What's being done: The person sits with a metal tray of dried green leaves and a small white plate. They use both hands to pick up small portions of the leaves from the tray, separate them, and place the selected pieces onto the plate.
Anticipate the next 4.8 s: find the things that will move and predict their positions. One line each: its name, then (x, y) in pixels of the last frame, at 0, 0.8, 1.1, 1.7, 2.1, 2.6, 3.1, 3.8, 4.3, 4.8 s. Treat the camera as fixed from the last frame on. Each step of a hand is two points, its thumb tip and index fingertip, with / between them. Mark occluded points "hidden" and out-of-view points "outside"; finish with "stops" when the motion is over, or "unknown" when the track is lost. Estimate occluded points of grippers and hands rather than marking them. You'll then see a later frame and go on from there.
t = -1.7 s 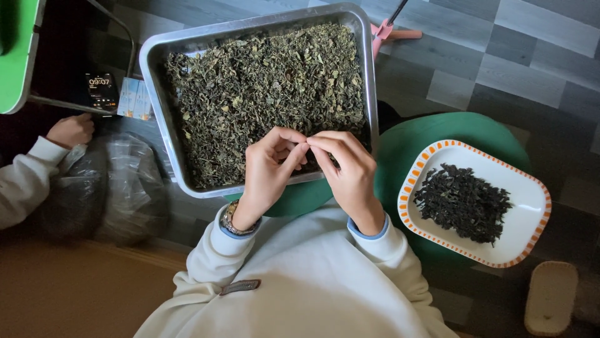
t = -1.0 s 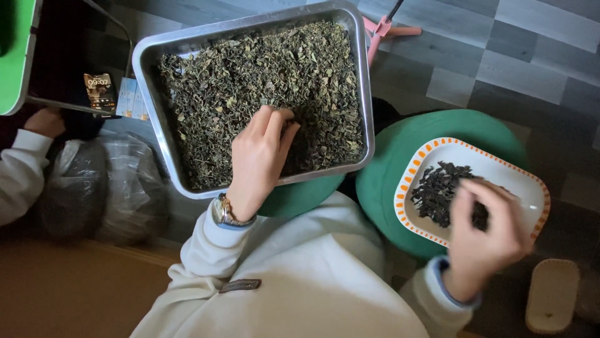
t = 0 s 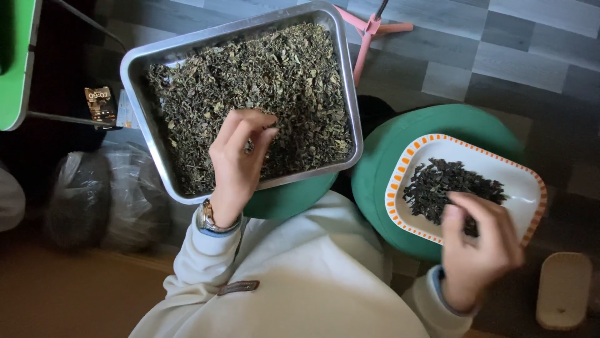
small dried leaf piece: (275, 125) (286, 143) (288, 145) (291, 149) (287, 143) (298, 146) (295, 145) (293, 147) hidden hidden
left hand: (275, 126)/(272, 122) (283, 144)/(280, 138) (285, 147)/(284, 140) (287, 147)/(287, 142) (278, 140)/(279, 135) (293, 146)/(296, 140) (290, 145)/(296, 135) (286, 149)/(287, 148) (298, 115)/(297, 104) (304, 125)/(299, 124)
right hand: (462, 199)/(454, 196) (290, 179)/(287, 149) (287, 185)/(290, 152) (297, 188)/(294, 159) (302, 186)/(297, 158) (301, 146)/(301, 142) (302, 145)/(301, 144) (299, 146)/(298, 145) (312, 169)/(318, 163) (330, 172)/(337, 163)

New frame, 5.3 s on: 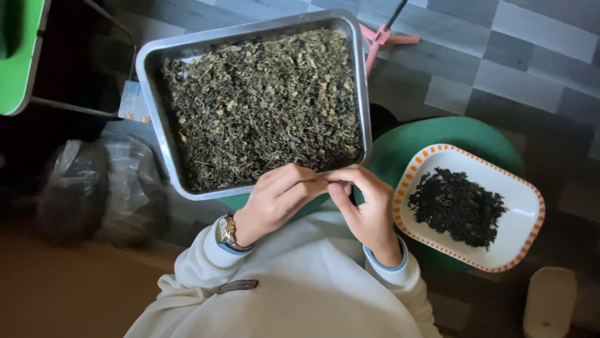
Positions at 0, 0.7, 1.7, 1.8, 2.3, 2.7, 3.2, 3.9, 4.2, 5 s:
left hand: (324, 189)/(325, 190) (248, 160)/(204, 127) (248, 127)/(247, 111) (263, 129)/(264, 111) (252, 145)/(229, 68) (261, 144)/(262, 79) (231, 116)/(264, 95) (282, 115)/(290, 86) (289, 155)/(295, 133) (282, 161)/(290, 158)
right hand: (332, 180)/(326, 174) (496, 206)/(496, 195) (459, 197)/(457, 194) (461, 197)/(454, 193) (457, 201)/(452, 198) (460, 201)/(454, 199) (455, 202)/(451, 200) (451, 199)/(447, 196) (429, 191)/(428, 188) (297, 153)/(300, 125)

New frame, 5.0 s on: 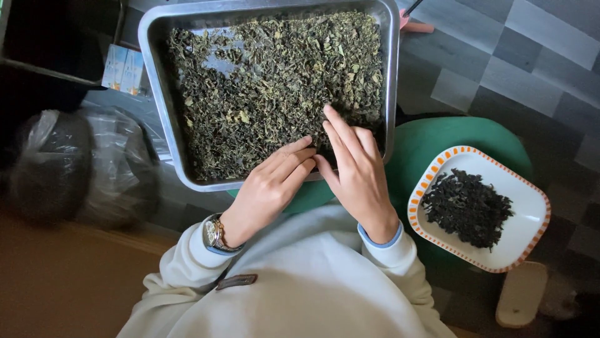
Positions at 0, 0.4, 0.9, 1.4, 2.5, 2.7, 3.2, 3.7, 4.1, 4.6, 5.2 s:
small dried leaf piece: hidden hidden hidden (328, 133) (322, 144) (319, 143) (317, 147) (320, 154) (321, 160) (331, 160) hidden
left hand: (310, 165)/(317, 161) (309, 158)/(314, 154) (287, 127)/(278, 122) (302, 137)/(298, 136) (320, 148)/(324, 150) (319, 148)/(321, 151) (321, 149)/(319, 152) (327, 167)/(329, 162) (324, 160)/(327, 152) (331, 165)/(328, 158) (341, 171)/(336, 171)
right hand: (319, 153)/(325, 124) (318, 161)/(324, 128) (318, 167)/(334, 127) (337, 192)/(327, 138) (352, 198)/(323, 144) (339, 197)/(319, 144) (327, 189)/(321, 150) (325, 176)/(322, 166) (329, 169)/(325, 162) (328, 162)/(330, 148) (343, 171)/(327, 151)

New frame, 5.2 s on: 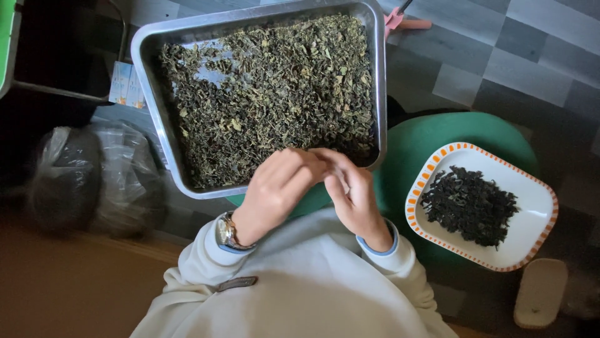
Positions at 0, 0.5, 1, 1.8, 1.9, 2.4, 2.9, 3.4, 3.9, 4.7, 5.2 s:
left hand: (327, 170)/(322, 171) (331, 196)/(328, 175) (205, 165)/(190, 156) (263, 168)/(241, 131) (268, 165)/(248, 125) (260, 152)/(266, 130) (292, 129)/(295, 82) (294, 147)/(271, 89) (280, 134)/(284, 119) (290, 135)/(290, 129) (293, 134)/(288, 137)
right hand: (331, 171)/(315, 151) (366, 163)/(363, 185) (554, 231)/(520, 252) (503, 219)/(494, 202) (500, 219)/(491, 203) (497, 219)/(484, 202) (493, 213)/(480, 202) (485, 209)/(475, 201) (478, 209)/(472, 200) (476, 209)/(470, 202) (479, 220)/(474, 211)

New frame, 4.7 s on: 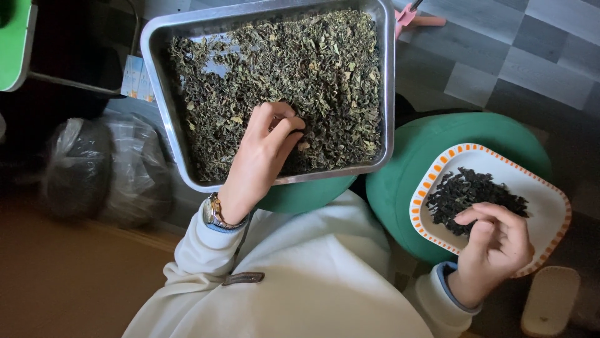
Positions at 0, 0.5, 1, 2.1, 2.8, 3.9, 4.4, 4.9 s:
left hand: (299, 132)/(299, 126) (301, 131)/(296, 134) (308, 140)/(308, 133) (293, 145)/(290, 146) (328, 173)/(331, 176) (296, 129)/(284, 126) (296, 126)/(289, 128) (290, 131)/(287, 135)
right hand: (488, 214)/(481, 207) (490, 225)/(485, 216) (458, 248)/(451, 240) (328, 183)/(337, 173) (337, 175)/(333, 176) (337, 132)/(343, 127) (333, 126)/(338, 118) (335, 129)/(335, 126)

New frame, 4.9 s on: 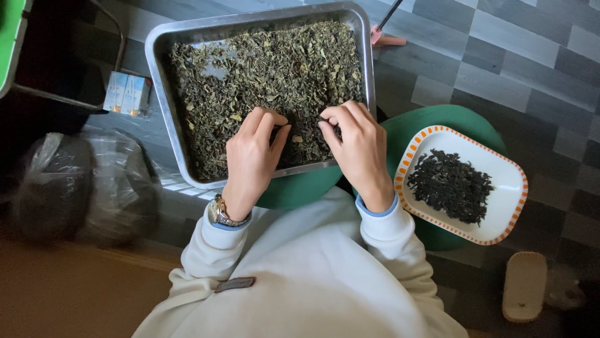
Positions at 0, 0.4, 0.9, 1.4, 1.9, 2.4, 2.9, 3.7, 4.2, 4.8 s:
small dried leaf piece: (319, 120) (316, 138) (334, 155) hidden hidden hidden hidden hidden hidden hidden
left hand: (284, 124)/(282, 126) (313, 143)/(308, 143) (329, 162)/(316, 164) (286, 150)/(270, 157) (267, 128)/(248, 94) (282, 129)/(275, 97) (270, 125)/(271, 94) (268, 121)/(270, 98) (269, 118)/(271, 101) (273, 116)/(278, 112)
right hand: (323, 121)/(324, 117) (318, 142)/(316, 135) (341, 153)/(337, 147) (487, 175)/(485, 174) (336, 143)/(342, 126) (296, 94)/(294, 82) (299, 96)/(300, 93) (300, 94)/(302, 94) (296, 110)/(295, 109) (297, 115)/(297, 116)

